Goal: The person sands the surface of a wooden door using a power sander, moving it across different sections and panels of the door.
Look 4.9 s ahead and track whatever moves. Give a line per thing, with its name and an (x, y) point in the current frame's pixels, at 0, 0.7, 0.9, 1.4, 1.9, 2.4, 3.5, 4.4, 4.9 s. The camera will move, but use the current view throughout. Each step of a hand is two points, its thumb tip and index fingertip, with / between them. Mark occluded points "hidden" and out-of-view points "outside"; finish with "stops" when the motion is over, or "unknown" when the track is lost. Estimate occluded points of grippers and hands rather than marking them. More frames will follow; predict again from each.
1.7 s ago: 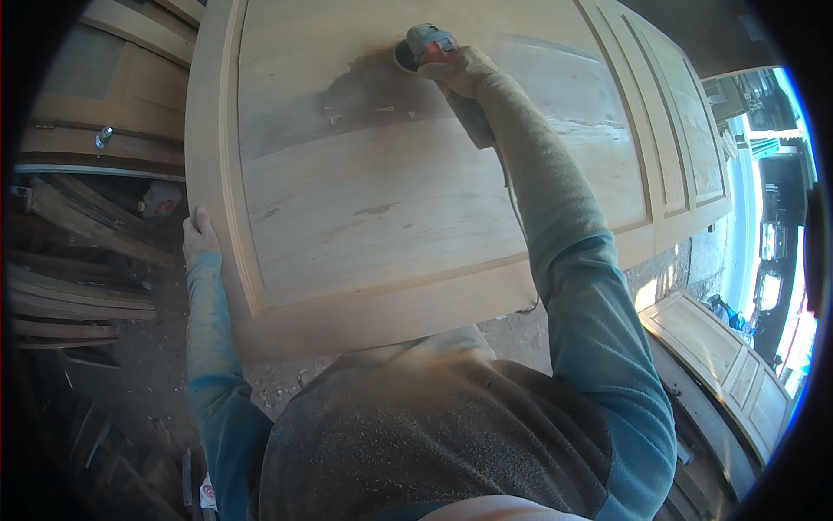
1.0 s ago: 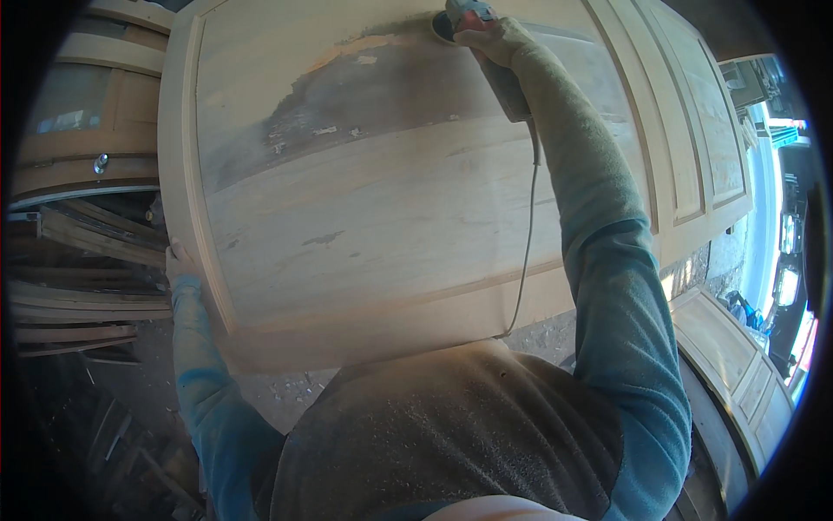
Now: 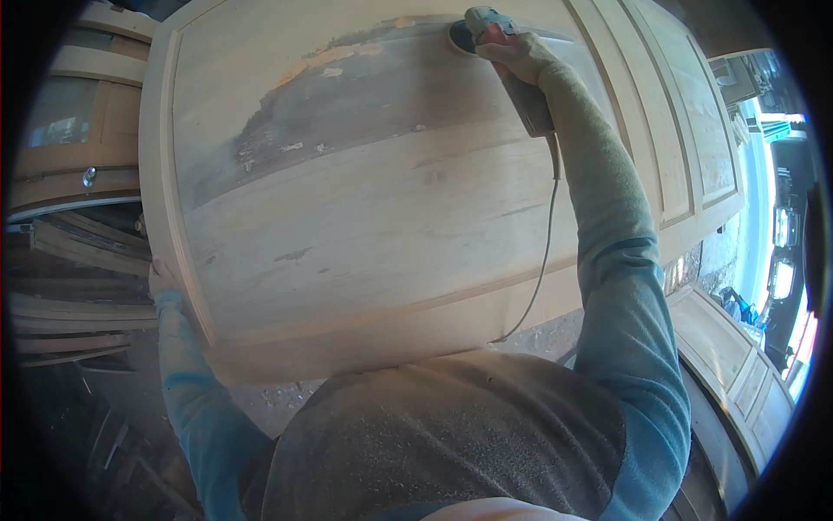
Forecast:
red and gray corded power sander: (505, 60) (596, 69) (589, 67) (498, 62) (264, 111) (437, 59) (219, 114) (218, 174) (465, 156)
left hand: (153, 256)/(160, 258) (151, 263)/(155, 264) (154, 256)/(158, 260) (157, 253)/(161, 258) (172, 254)/(172, 258) (171, 254)/(171, 262) (179, 255)/(178, 255) (172, 256)/(174, 250) (168, 253)/(173, 250)
right hand: (487, 50)/(504, 53) (578, 50)/(590, 60) (571, 48)/(583, 57) (467, 49)/(492, 50) (235, 124)/(270, 104) (394, 49)/(430, 42) (191, 131)/(219, 101) (200, 174)/(229, 158) (427, 135)/(462, 130)

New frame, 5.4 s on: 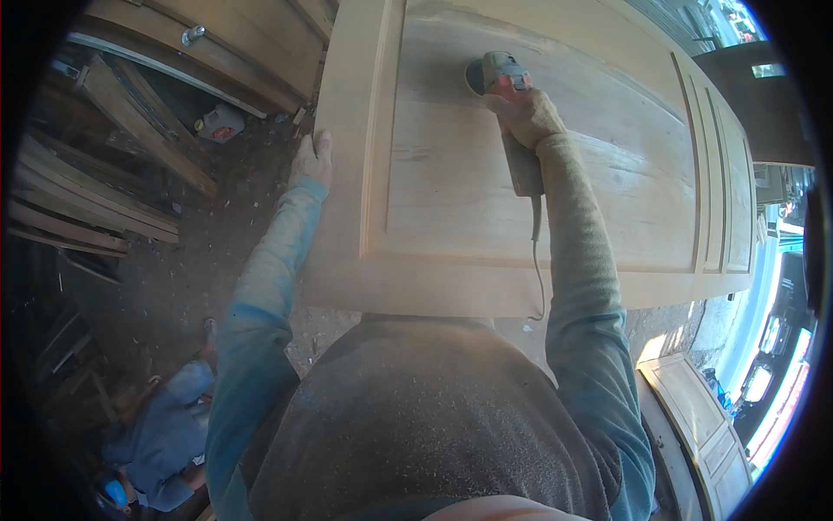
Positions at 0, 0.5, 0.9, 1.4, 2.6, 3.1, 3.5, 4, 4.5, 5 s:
red and gray corded power sander: (513, 112) (513, 68) (485, 54) (622, 102) (555, 59) (528, 46) (505, 42) (633, 117) (572, 75) (467, 27)
left hand: (324, 133)/(311, 135) (339, 138)/(328, 144) (334, 138)/(326, 140) (320, 139)/(299, 144) (331, 138)/(317, 143) (329, 137)/(314, 141) (327, 140)/(312, 144) (322, 137)/(307, 140) (325, 136)/(304, 142) (335, 136)/(325, 149)
right hand: (490, 101)/(498, 98) (476, 49)/(489, 44) (456, 40)/(480, 40) (607, 76)/(617, 81) (531, 39)/(543, 40) (509, 29)/(528, 28) (479, 27)/(494, 17) (616, 90)/(624, 94) (550, 55)/(562, 59) (437, 17)/(460, 24)

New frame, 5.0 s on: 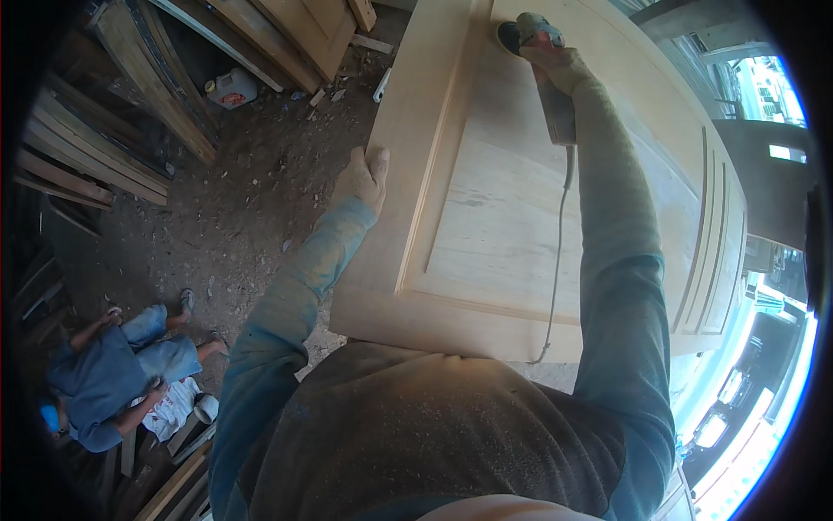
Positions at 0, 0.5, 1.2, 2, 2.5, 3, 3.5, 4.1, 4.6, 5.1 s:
red and gray corded power sander: (547, 70) (552, 67) (614, 150) (635, 174) (633, 180) (634, 213) (623, 235) (637, 278) (528, 226) (621, 253)
left hand: (385, 150)/(365, 158) (383, 150)/(365, 156) (378, 146)/(355, 147) (372, 143)/(353, 142) (360, 139)/(344, 140) (348, 134)/(336, 136) (361, 132)/(347, 133) (363, 130)/(350, 132) (366, 125)/(359, 134) (373, 136)/(370, 146)
right hand: (522, 52)/(537, 62) (523, 56)/(536, 64) (600, 128)/(606, 129) (629, 155)/(634, 159) (628, 161)/(634, 151) (634, 200)/(634, 198) (616, 218)/(617, 221) (635, 259)/(634, 262) (523, 220)/(541, 217) (618, 233)/(623, 226)

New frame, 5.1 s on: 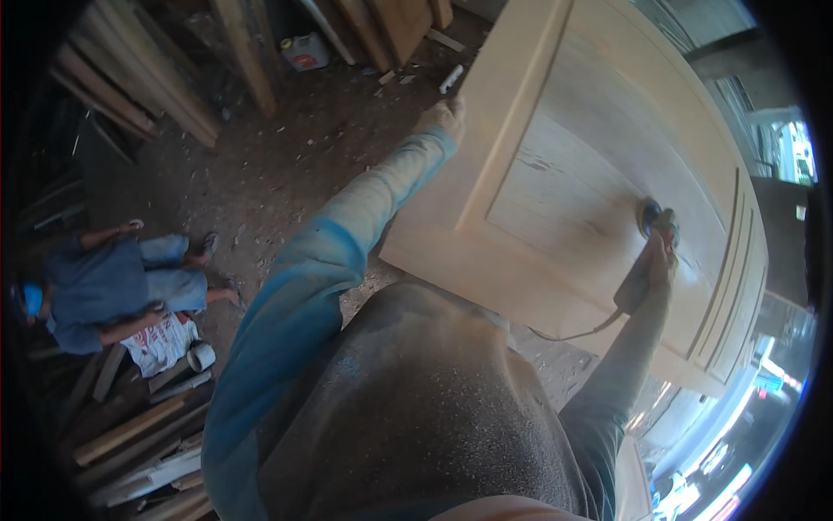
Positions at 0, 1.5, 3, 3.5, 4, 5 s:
red and gray corded power sander: (653, 253) (674, 198) (649, 172) (631, 140) (595, 113) (702, 222)
left hand: (457, 95)/(448, 108) (466, 96)/(461, 109) (433, 90)/(418, 106) (449, 97)/(437, 106) (451, 99)/(441, 108) (426, 88)/(404, 99)
right hand: (653, 231)/(657, 230) (650, 173)/(652, 170) (651, 155)/(649, 160) (623, 115)/(624, 123) (583, 89)/(592, 105) (705, 201)/(705, 204)

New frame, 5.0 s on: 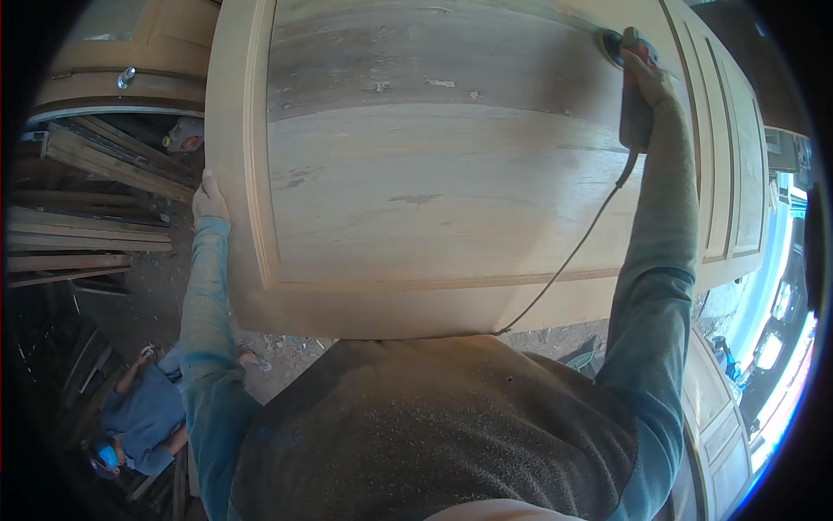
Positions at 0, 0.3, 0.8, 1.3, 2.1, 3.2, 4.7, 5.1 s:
red and gray corded power sander: (635, 83) (677, 110) (506, 36) (566, 73) (655, 185) (694, 175) (693, 113) (690, 113)
left hand: (207, 169)/(214, 176) (206, 172)/(213, 180) (207, 166)/(215, 177) (214, 160)/(221, 170) (216, 154)/(220, 159) (196, 169)/(200, 184) (189, 179)/(194, 198) (189, 179)/(193, 196)
right hand: (622, 54)/(631, 57) (659, 72)/(664, 74) (483, 17)/(503, 18) (545, 53)/(562, 52) (642, 154)/(644, 155) (692, 156)/(692, 164) (686, 89)/(690, 94) (683, 90)/(686, 99)

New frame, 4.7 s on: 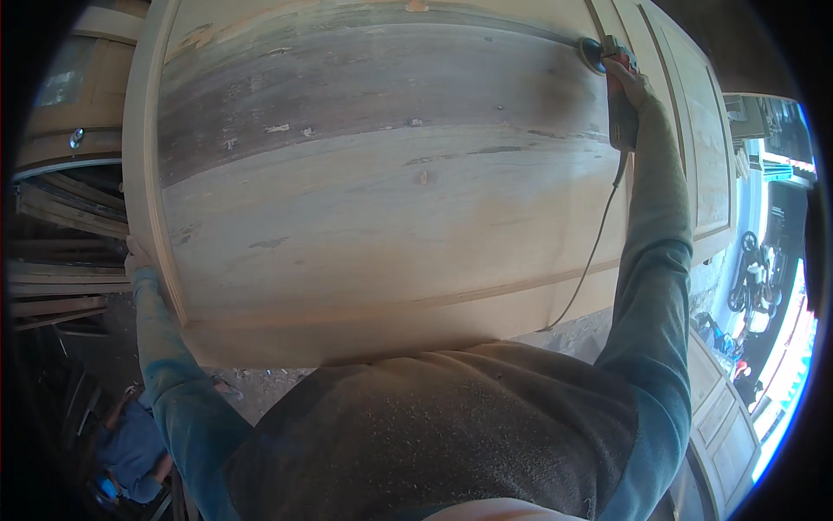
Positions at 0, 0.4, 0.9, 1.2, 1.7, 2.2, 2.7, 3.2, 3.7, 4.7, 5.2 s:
red and gray corded power sander: (620, 89) (615, 89) (624, 94) (605, 130) (624, 100) (623, 97) (624, 106) (630, 132) (629, 150) (607, 164) (296, 162)
left hand: (131, 233)/(139, 247) (131, 233)/(139, 245) (133, 227)/(139, 242) (132, 234)/(139, 249) (133, 230)/(141, 245) (132, 230)/(140, 244) (132, 230)/(139, 244) (131, 226)/(138, 241) (134, 224)/(140, 238) (137, 221)/(146, 234) (137, 220)/(149, 227)
right hand: (606, 63)/(615, 69) (601, 65)/(610, 75) (608, 68)/(614, 79) (592, 111)/(598, 117) (610, 76)/(616, 87) (608, 71)/(616, 79) (609, 83)/(613, 93) (614, 109)/(618, 119) (615, 125)/(619, 135) (594, 144)/(601, 155) (265, 166)/(300, 146)

